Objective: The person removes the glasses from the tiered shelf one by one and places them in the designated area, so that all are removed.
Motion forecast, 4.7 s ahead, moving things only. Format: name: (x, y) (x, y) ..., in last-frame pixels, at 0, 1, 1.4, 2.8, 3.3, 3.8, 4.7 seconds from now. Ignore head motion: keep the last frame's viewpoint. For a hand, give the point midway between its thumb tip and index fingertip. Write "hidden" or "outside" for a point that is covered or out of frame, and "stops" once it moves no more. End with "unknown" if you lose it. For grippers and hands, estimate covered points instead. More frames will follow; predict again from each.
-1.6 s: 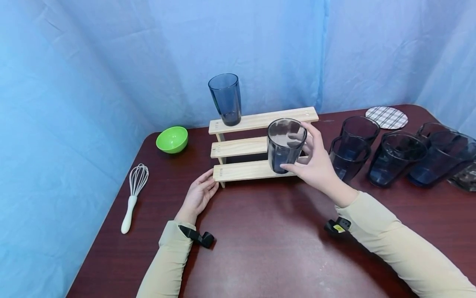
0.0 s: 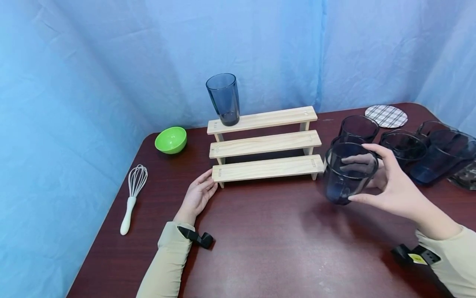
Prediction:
smoky blue drinking glass: (347, 173) (408, 184) (430, 189) (422, 188) stops
right hand: (360, 173) (415, 183) (437, 186) (436, 183) unknown

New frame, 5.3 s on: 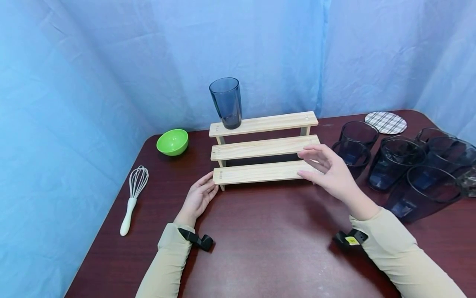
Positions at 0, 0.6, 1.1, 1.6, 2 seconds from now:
right hand: (304, 160) (284, 130) (261, 111) (247, 104) (238, 101)

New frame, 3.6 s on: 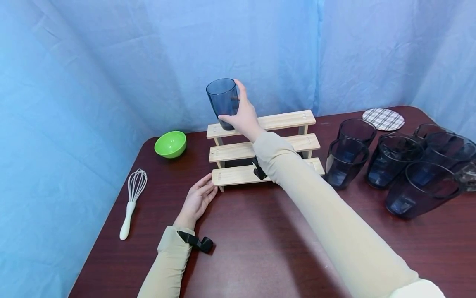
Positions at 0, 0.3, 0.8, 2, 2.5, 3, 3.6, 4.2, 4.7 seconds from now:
smoky blue drinking glass: (224, 103) (225, 104) (229, 113) (278, 147) (305, 161) (326, 175) (343, 189) (351, 192) (360, 191)
right hand: (231, 98) (232, 100) (238, 109) (287, 143) (313, 160) (335, 173) (352, 189) (358, 189) (367, 188)

